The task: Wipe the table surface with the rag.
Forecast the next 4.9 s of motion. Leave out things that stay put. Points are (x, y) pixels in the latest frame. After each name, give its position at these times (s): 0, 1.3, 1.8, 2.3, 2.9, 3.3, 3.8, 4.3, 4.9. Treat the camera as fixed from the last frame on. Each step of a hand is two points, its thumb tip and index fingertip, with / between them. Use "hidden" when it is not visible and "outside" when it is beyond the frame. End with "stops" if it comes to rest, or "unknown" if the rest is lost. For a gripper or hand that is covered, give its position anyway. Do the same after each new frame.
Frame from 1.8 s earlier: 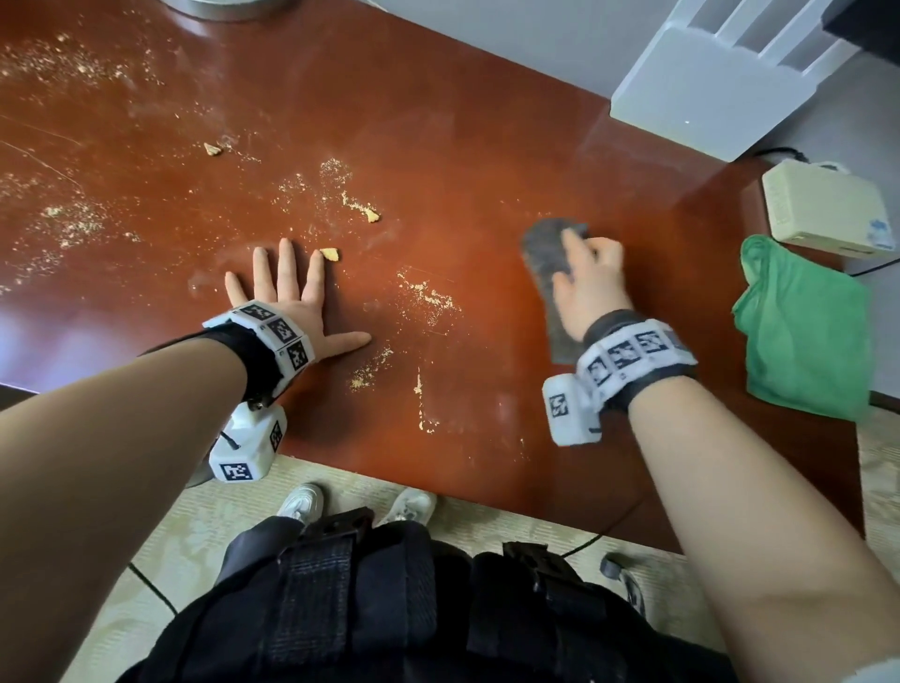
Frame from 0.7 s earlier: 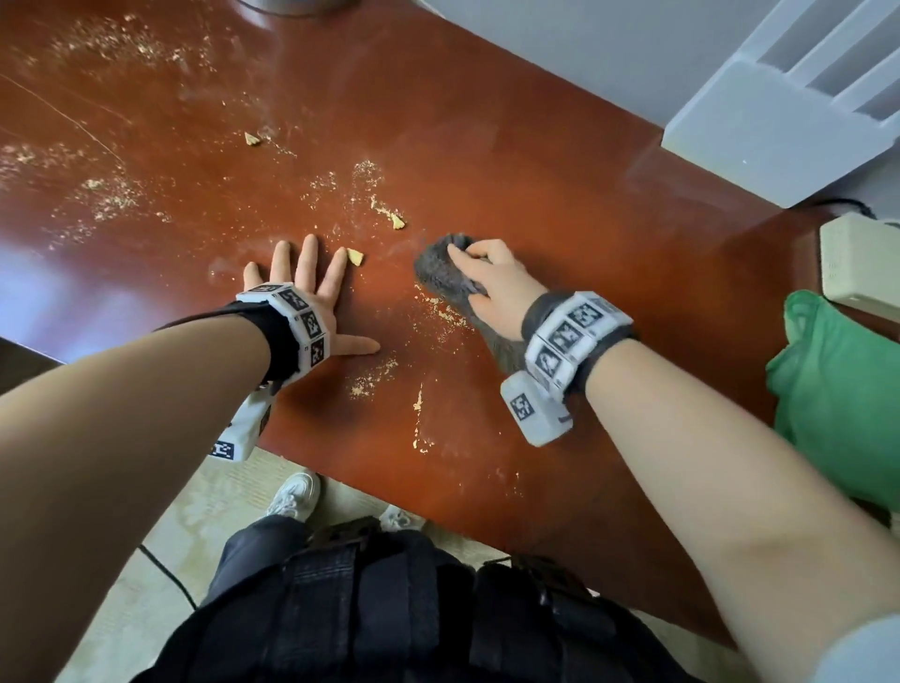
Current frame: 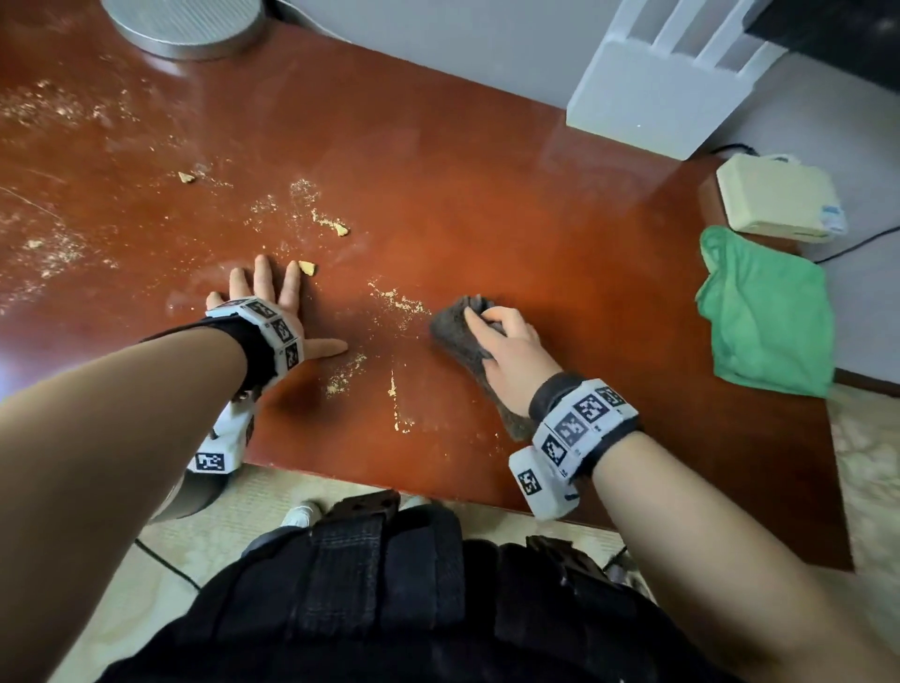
dark gray rag: (475, 352) (446, 404) (294, 381) (382, 326) (428, 387) (434, 341) (299, 282) (310, 214) (387, 156)
left hand: (352, 340)/(291, 259) (209, 418)/(204, 305) (206, 427)/(209, 305) (211, 424)/(208, 302) (209, 425)/(208, 304) (186, 400)/(173, 298) (202, 373)/(162, 276) (203, 373)/(160, 276) (205, 369)/(154, 268)
right hand: (494, 350)/(468, 305) (441, 418)/(479, 372) (311, 395)/(327, 336) (382, 347)/(391, 293) (419, 399)/(442, 357) (432, 346)/(468, 310) (309, 271)/(309, 227) (317, 223)/(300, 184) (389, 165)/(399, 128)

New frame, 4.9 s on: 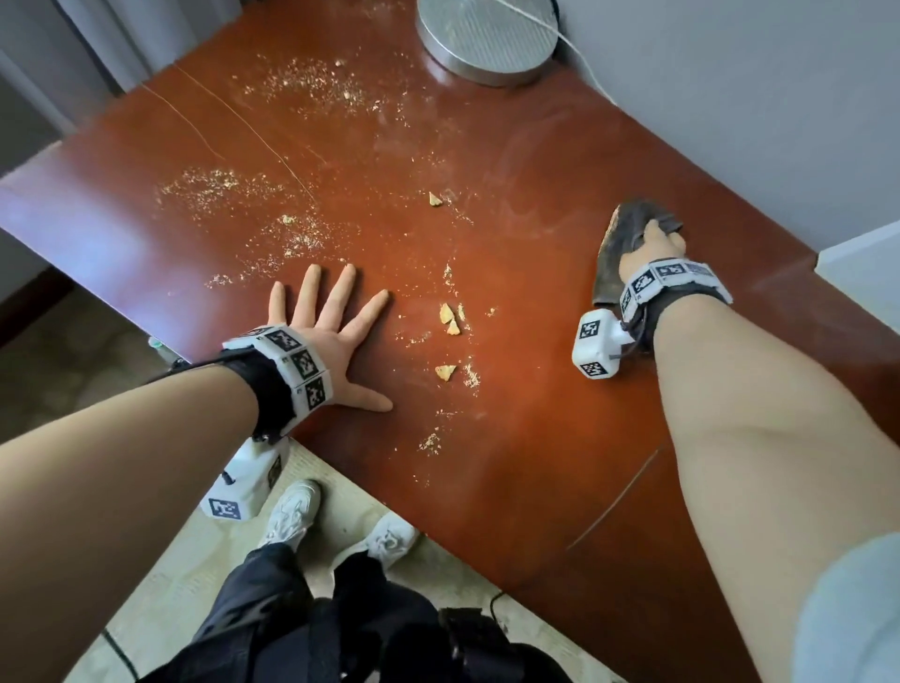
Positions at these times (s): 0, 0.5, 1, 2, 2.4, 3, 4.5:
dark gray rag: (627, 245) (609, 230) (540, 233) (537, 187) (484, 269) (454, 407) (383, 298)
left hand: (395, 407)/(383, 286) (414, 376)/(380, 254) (433, 335)/(394, 220) (431, 323)/(400, 211) (431, 322)/(401, 212) (275, 376)/(314, 271) (269, 386)/(316, 271)
right hand: (629, 258)/(650, 221) (630, 230)/(625, 204) (570, 226)/(547, 193) (563, 176)/(533, 143) (536, 266)/(466, 243) (471, 426)/(493, 375) (394, 319)/(403, 264)

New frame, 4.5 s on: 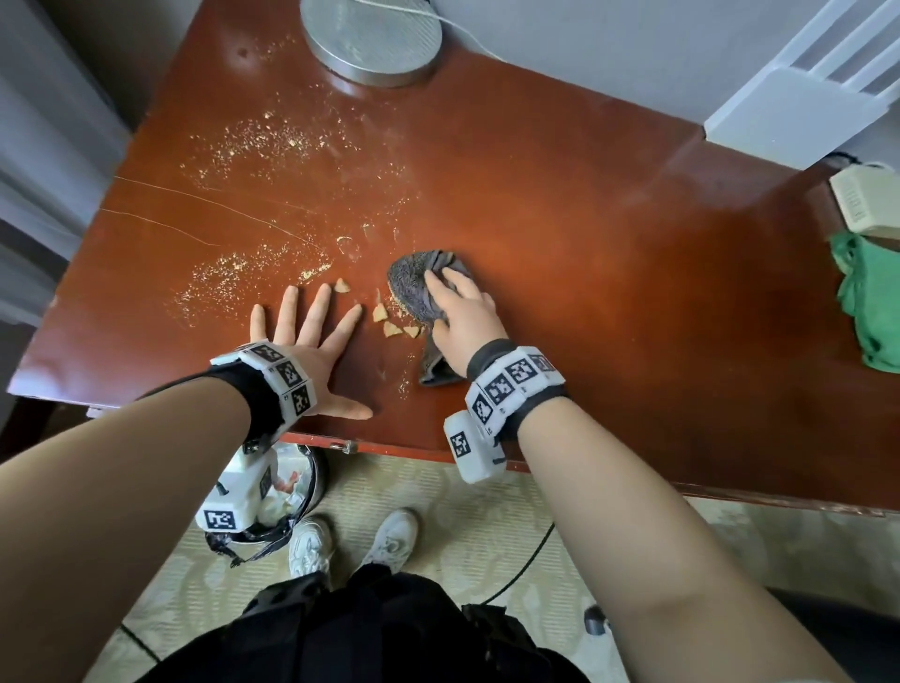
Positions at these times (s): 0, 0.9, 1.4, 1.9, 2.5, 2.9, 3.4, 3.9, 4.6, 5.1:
dark gray rag: (427, 303) (461, 288) (350, 337) (219, 376) (370, 272) (276, 333) (193, 409) (216, 333) (178, 351) (238, 333)
left hand: (375, 417)/(356, 307) (331, 419)/(312, 310) (180, 412)/(173, 318) (171, 420)/(169, 318) (121, 459)/(173, 323) (148, 381)/(177, 330) (140, 360)/(161, 307) (135, 361)/(146, 301) (103, 359)/(125, 301) (107, 358)/(125, 300)
right hand: (446, 315)/(429, 268) (465, 302)/(466, 259) (348, 352)/(358, 301) (221, 398)/(230, 339) (363, 286)/(384, 242) (298, 350)/(265, 307) (232, 422)/(181, 384) (252, 355)/(201, 318) (213, 375)/(161, 342) (256, 360)/(226, 313)

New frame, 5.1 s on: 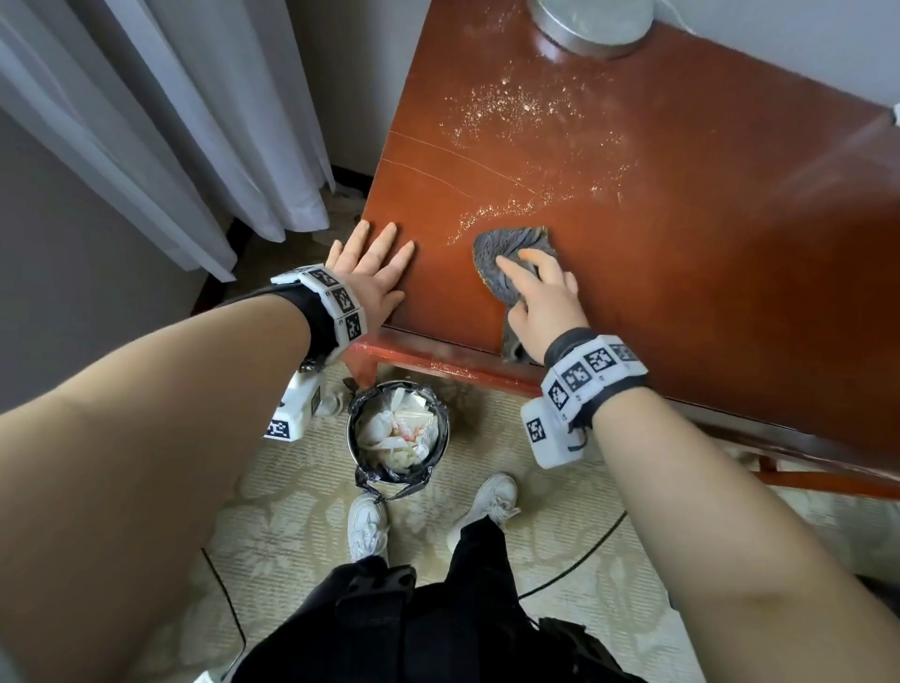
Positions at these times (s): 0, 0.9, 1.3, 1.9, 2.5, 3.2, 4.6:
dark gray rag: (512, 275) (595, 284) (548, 336) (570, 284) (564, 229) (478, 357) (502, 274)
left hand: (402, 289)/(412, 239) (408, 286)/(413, 239) (477, 259)/(467, 204) (504, 246)/(483, 193) (480, 258)/(466, 203) (409, 307)/(407, 256) (527, 303)/(514, 257)
right hand: (530, 299)/(498, 257) (615, 309)/(606, 254) (577, 352)/(541, 311) (598, 292)/(548, 265) (597, 245)/(546, 214) (520, 367)/(465, 338) (584, 282)/(575, 264)

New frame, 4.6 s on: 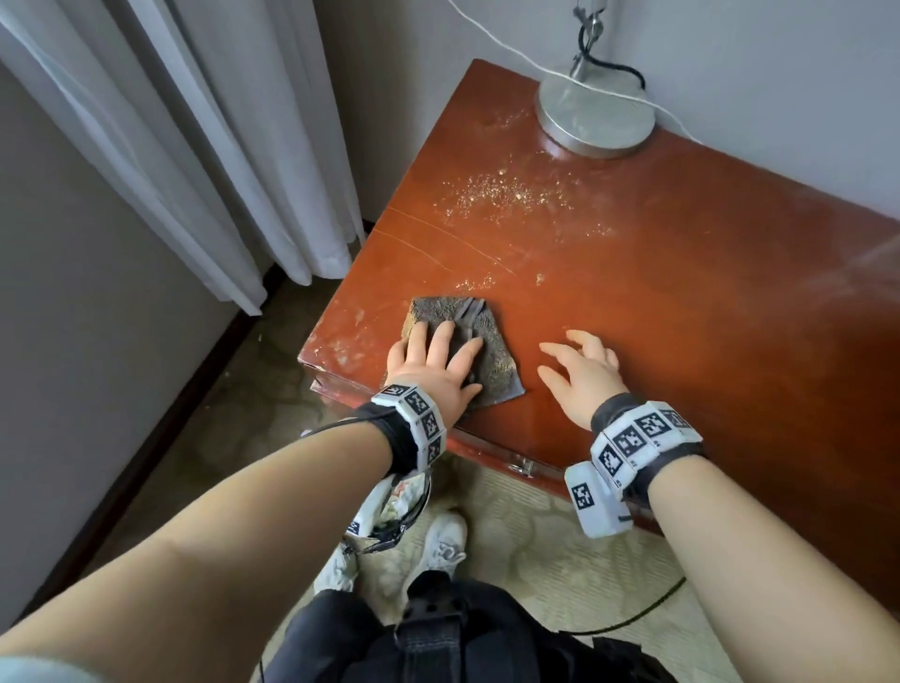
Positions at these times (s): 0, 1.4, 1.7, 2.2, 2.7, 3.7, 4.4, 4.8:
dark gray rag: (461, 346) (405, 369) (264, 328) (472, 338) (546, 316) (432, 237) (511, 279) (415, 196)
left hand: (480, 377)/(477, 332) (404, 388)/(411, 355) (249, 339)/(232, 317) (454, 357)/(475, 317) (537, 317)/(542, 292) (425, 269)/(428, 228) (536, 303)/(547, 263) (411, 202)/(406, 167)
right hand: (542, 365)/(541, 345) (503, 356)/(500, 316) (510, 355)/(508, 310) (575, 318)/(598, 275) (586, 310)/(597, 268) (584, 309)/(595, 267) (600, 267)/(620, 234) (600, 266)/(620, 234)

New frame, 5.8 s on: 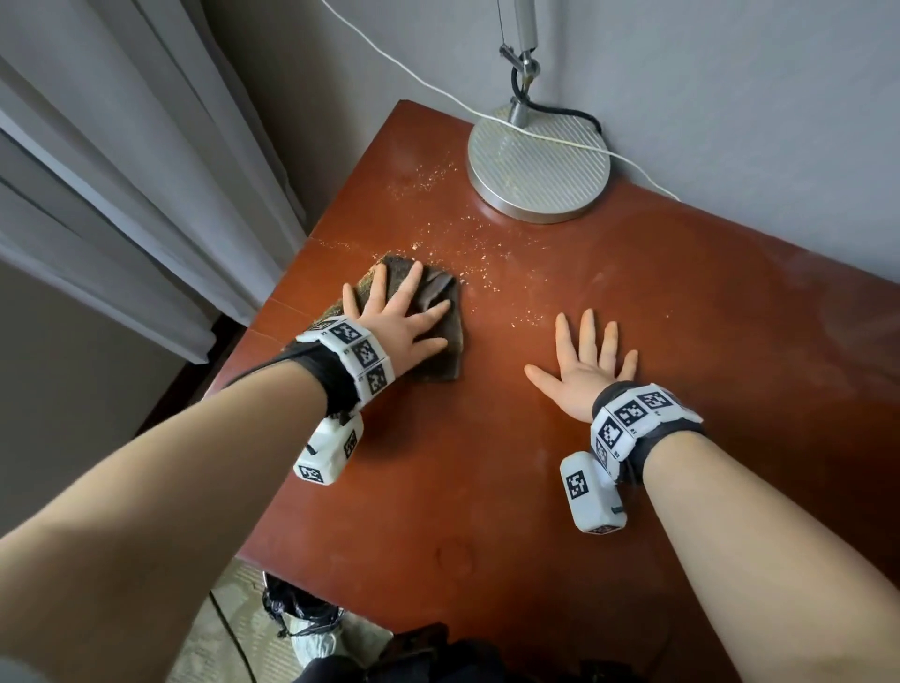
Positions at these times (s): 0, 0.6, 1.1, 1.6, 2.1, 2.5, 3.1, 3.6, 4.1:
dark gray rag: (408, 317) (381, 302) (353, 245) (389, 257) (431, 265) (414, 241) (515, 288) (447, 231) (361, 183)
left hand: (444, 330)/(452, 288) (413, 305)/(415, 260) (350, 223)/(353, 181) (435, 268)/(443, 231) (447, 275)/(473, 245) (451, 255)/(462, 219) (549, 317)/(586, 279) (488, 252)/(507, 213) (362, 190)/(360, 155)
right hand: (525, 367)/(557, 320) (525, 366)/(556, 319) (525, 365)/(556, 318) (525, 367)/(556, 319) (523, 364)/(556, 319) (524, 365)/(557, 317) (522, 362)/(551, 334) (532, 341)/(559, 299) (517, 260)/(567, 240)

